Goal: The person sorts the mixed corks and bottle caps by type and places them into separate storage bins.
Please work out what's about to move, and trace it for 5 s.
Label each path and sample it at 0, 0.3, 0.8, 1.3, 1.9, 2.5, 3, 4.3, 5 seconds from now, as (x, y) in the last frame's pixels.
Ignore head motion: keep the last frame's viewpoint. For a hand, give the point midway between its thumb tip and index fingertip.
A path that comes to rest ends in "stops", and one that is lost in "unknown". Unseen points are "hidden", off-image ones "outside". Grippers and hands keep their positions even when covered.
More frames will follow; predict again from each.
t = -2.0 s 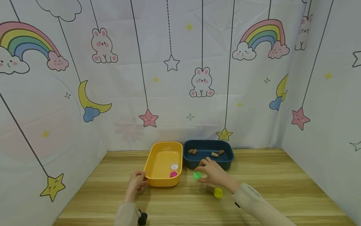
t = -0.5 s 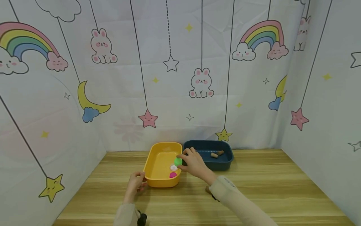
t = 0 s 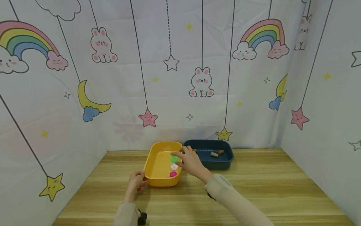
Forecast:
green bottle cap: (175, 159) (172, 159) (160, 156) stops
right hand: (171, 158) (169, 158) (169, 158) (170, 160) (172, 161) (177, 167) (180, 171) (190, 181) (198, 184)

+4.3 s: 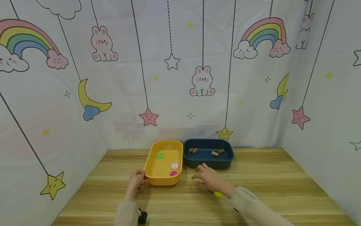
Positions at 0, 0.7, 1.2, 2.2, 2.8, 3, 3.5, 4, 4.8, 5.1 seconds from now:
brown cork: hidden hidden hidden (210, 187) (209, 187) (209, 187) (210, 186) (210, 183) (211, 173) (212, 169)
right hand: (191, 180) (198, 184) (201, 184) (208, 188) (209, 188) (209, 188) (209, 186) (208, 184) (210, 174) (210, 170)

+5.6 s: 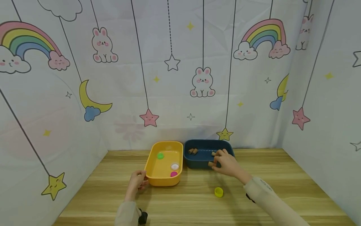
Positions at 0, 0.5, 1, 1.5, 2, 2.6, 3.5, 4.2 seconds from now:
brown cork: (212, 164) (211, 159) (212, 155) (212, 149) (211, 146) (214, 142) (216, 143) (220, 148)
right hand: (210, 166) (209, 161) (210, 157) (209, 151) (209, 147) (211, 143) (213, 143) (214, 144)

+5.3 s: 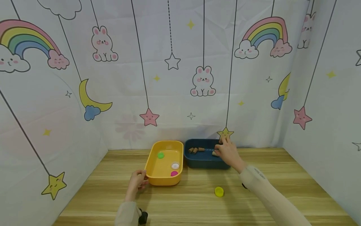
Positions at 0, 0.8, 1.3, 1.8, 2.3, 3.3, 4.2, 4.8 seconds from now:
right hand: (210, 149) (206, 166) (206, 171) (209, 177) (211, 182) (214, 190) stops

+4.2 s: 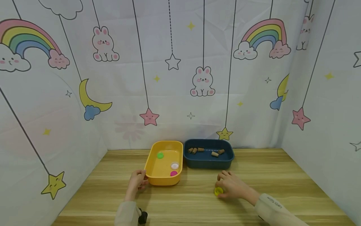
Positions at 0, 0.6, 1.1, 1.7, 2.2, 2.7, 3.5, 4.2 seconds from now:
yellow bottle cap: (218, 191) (218, 192) (215, 191) (208, 187) (204, 182) (199, 178) (191, 170) (186, 163)
right hand: (213, 191) (213, 191) (210, 190) (203, 185) (198, 181) (194, 177) (187, 170) (182, 163)

